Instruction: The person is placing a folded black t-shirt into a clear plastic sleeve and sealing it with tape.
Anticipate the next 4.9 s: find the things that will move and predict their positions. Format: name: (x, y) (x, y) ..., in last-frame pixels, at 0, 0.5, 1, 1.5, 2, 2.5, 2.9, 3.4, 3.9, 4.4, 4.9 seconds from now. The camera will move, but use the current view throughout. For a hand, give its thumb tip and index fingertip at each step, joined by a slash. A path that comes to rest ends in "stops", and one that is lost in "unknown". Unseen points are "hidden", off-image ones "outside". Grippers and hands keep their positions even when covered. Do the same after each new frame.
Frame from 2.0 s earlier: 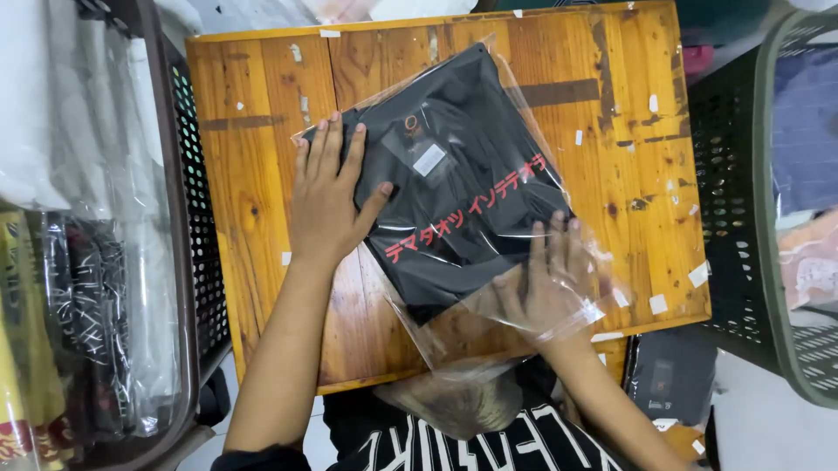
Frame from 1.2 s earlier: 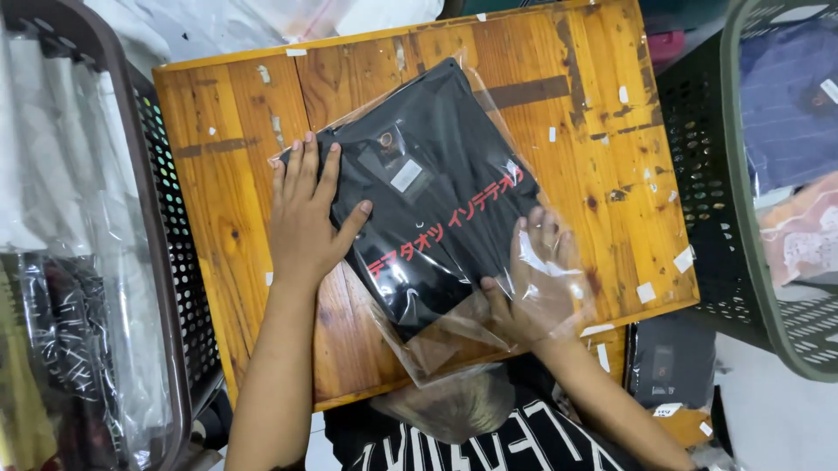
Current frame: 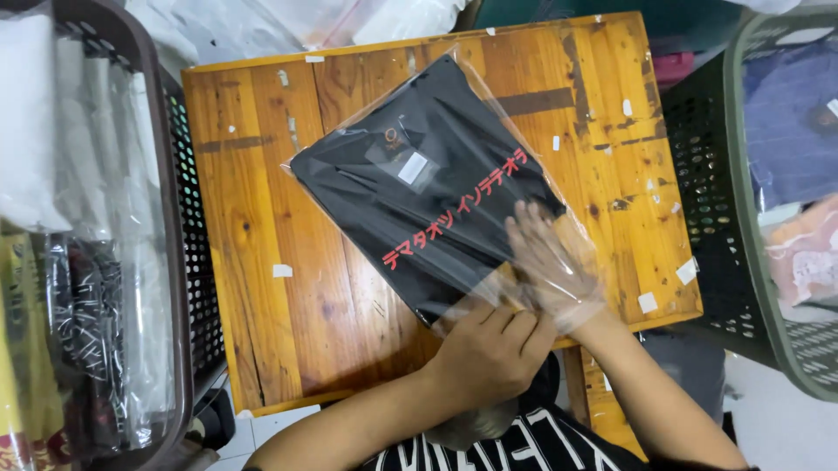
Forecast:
folded black t-shirt in clear plastic sleeve: (432, 194) (433, 194) (437, 196) (453, 181) (474, 185) (474, 178) (471, 177) (471, 175) (482, 178) (482, 182) (438, 179)
left hand: (550, 334)/(545, 316) (584, 329)/(586, 315) (582, 320)/(589, 309) (588, 325)/(562, 292) (443, 182)/(402, 126) (439, 179)/(401, 127) (440, 179)/(401, 127) (435, 181)/(407, 123) (448, 199)/(430, 137) (447, 205)/(432, 133) (412, 287)/(363, 226)
right hand: (503, 276)/(508, 220) (507, 210)/(520, 163) (543, 185)/(547, 154) (567, 178)/(568, 159) (578, 149)/(582, 145) (575, 133)/(574, 132) (576, 126)/(578, 132) (564, 145)/(565, 119) (530, 193)/(559, 135) (514, 256)/(507, 195) (423, 269)/(411, 216)

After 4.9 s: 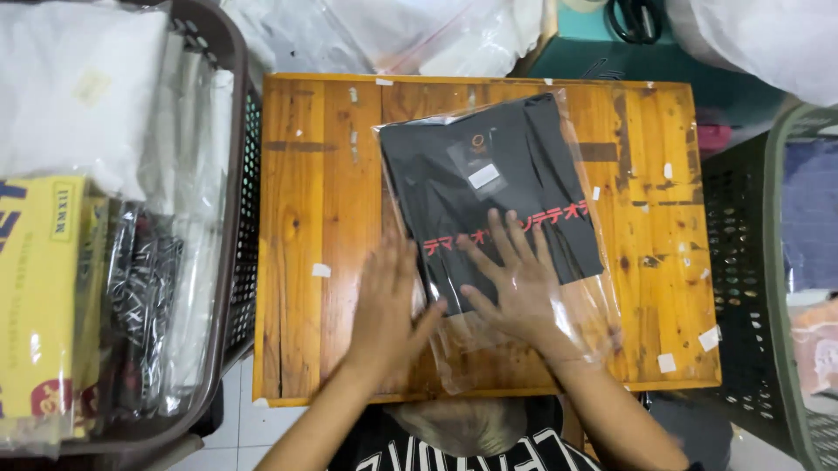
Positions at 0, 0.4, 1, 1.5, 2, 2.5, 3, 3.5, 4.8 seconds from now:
folded black t-shirt in clear plastic sleeve: (491, 209) (498, 224) (476, 206) (468, 213) (471, 218) (483, 210) (482, 210) (480, 207) (499, 226)
left hand: (449, 306)/(414, 241) (464, 355)/(431, 288) (409, 329)/(392, 298) (422, 315)/(402, 278) (403, 321)/(394, 294) (472, 436)/(490, 417) (493, 458)/(505, 431) (398, 307)/(390, 332) (368, 297)/(364, 299)
right hand: (461, 292)/(458, 239) (482, 316)/(484, 253) (455, 294)/(459, 237) (444, 297)/(460, 243) (510, 398)/(505, 366) (592, 281)/(588, 278) (587, 279)/(584, 282) (588, 282)/(583, 282) (633, 260)/(644, 268)

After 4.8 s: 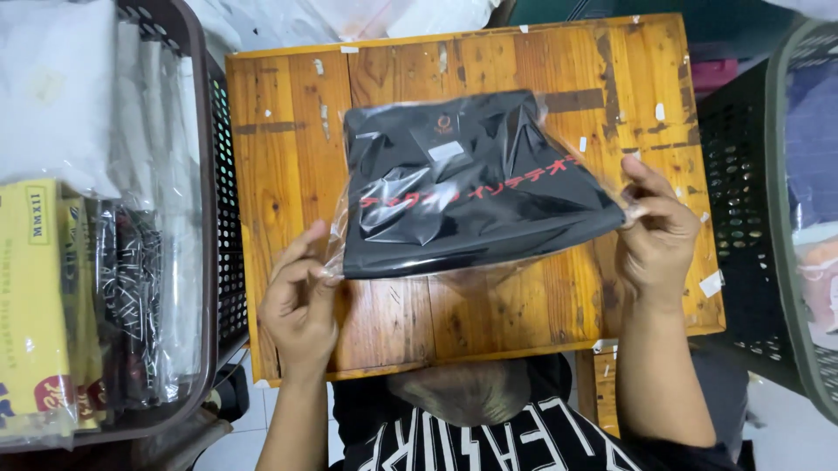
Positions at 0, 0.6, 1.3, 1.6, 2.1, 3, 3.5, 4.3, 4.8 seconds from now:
folded black t-shirt in clear plastic sleeve: (465, 186) (459, 233) (427, 182) (456, 181) (483, 157) (501, 152) (502, 155) (500, 162) (498, 174)
left hand: (334, 271)/(332, 274) (265, 209)/(254, 210) (429, 277)/(399, 221) (407, 279)/(394, 231) (456, 364)/(463, 303) (381, 200)/(382, 208) (381, 227)/(381, 218) (382, 255)/(385, 262) (389, 268)/(392, 280)
right hand: (613, 206)/(625, 214) (662, 143)/(664, 133) (484, 256)/(480, 207) (579, 190)/(617, 147) (625, 181)/(649, 132) (560, 274)/(552, 277) (588, 270)/(580, 274) (576, 275)/(568, 282) (599, 281)/(593, 264)

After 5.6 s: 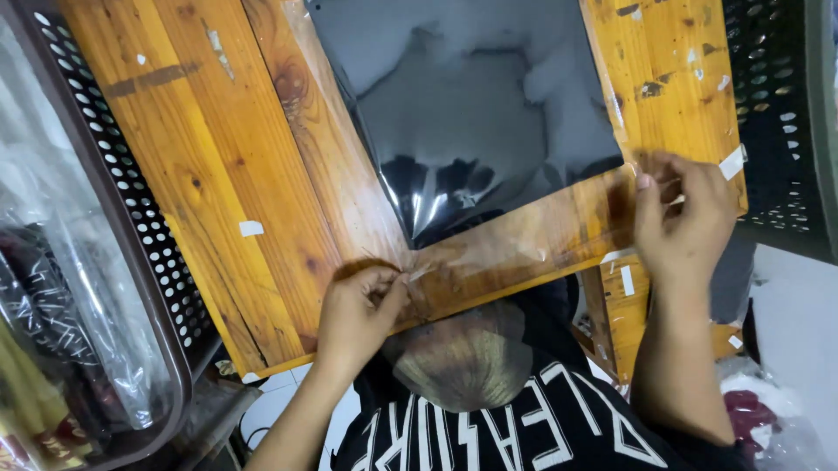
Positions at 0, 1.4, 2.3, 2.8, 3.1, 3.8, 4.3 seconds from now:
folded black t-shirt in clear plastic sleeve: (469, 105) (447, 198) (446, 210) (444, 208) (440, 218) (456, 210) (435, 229)
thin adhesive backing strip: hidden hidden hidden (492, 315) (561, 307) hidden hidden
left hand: (402, 282)/(406, 285) (391, 354)/(403, 337) (394, 351)/(402, 334) (394, 352)/(401, 334) (399, 353)/(398, 339) (412, 357)/(405, 348) (342, 390)/(341, 388)
right hand: (649, 176)/(655, 159) (428, 330)/(417, 317) (422, 337)/(418, 329) (432, 344)/(430, 342) (614, 325)/(615, 324) outside (594, 302)/(595, 294)

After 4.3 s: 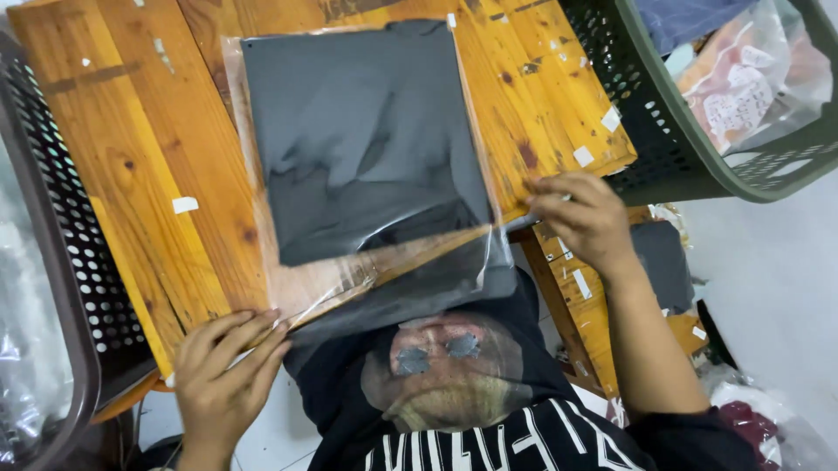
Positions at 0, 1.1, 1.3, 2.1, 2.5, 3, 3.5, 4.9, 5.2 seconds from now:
folded black t-shirt in clear plastic sleeve: (367, 147) (364, 165) (363, 162) (364, 160) (363, 168) stops
left hand: (287, 337)/(285, 328) (249, 297)/(259, 291) (249, 299)/(261, 299) (248, 298)/(256, 293) (251, 302)/(261, 302) (255, 305)/(268, 310) (254, 303)/(253, 298) (255, 280)/(256, 271) (256, 269)/(257, 260)
right hand: (529, 215)/(526, 203) (489, 248)/(490, 254) (488, 246)/(488, 254) (491, 239)/(492, 253) (501, 236)/(503, 245) (497, 239)/(497, 247) (502, 249)/(503, 239) (494, 229)/(488, 225) (510, 212)/(511, 214)

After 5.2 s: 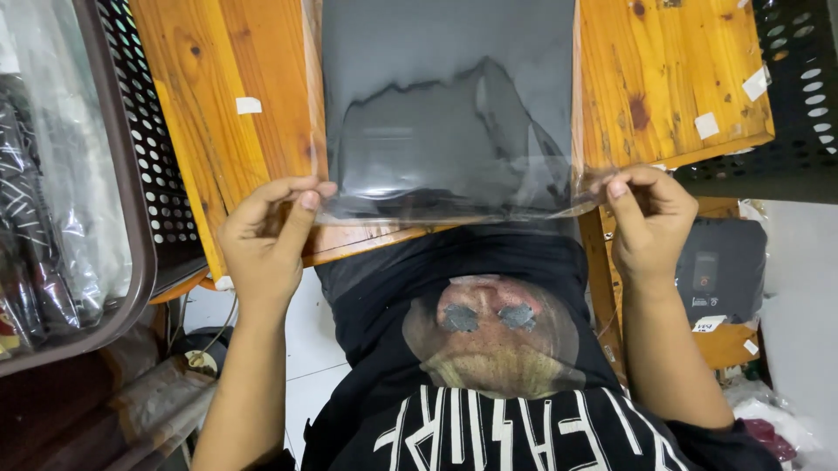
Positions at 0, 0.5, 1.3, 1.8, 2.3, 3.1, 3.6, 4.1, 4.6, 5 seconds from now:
folded black t-shirt in clear plastic sleeve: (449, 102) (452, 101) (451, 99) (450, 99) (449, 101) (449, 103) (449, 100) (452, 102) (454, 106) (461, 122)
left hand: (319, 193)/(321, 182) (309, 156)/(311, 158) (309, 152)/(312, 149) (311, 149)/(314, 145) (312, 153)/(312, 149) (321, 158)/(311, 143) (321, 157)/(305, 145) (317, 141)/(316, 157) (318, 152)/(315, 161) (327, 187)/(321, 193)
right hand: (611, 179)/(609, 182) (611, 158)/(606, 164) (608, 155)/(608, 160) (600, 153)/(597, 159) (598, 155)/(596, 158) (581, 157)/(595, 166) (583, 155)/(606, 148) (592, 131)/(593, 173) (577, 144)/(589, 165) (596, 155)/(625, 180)

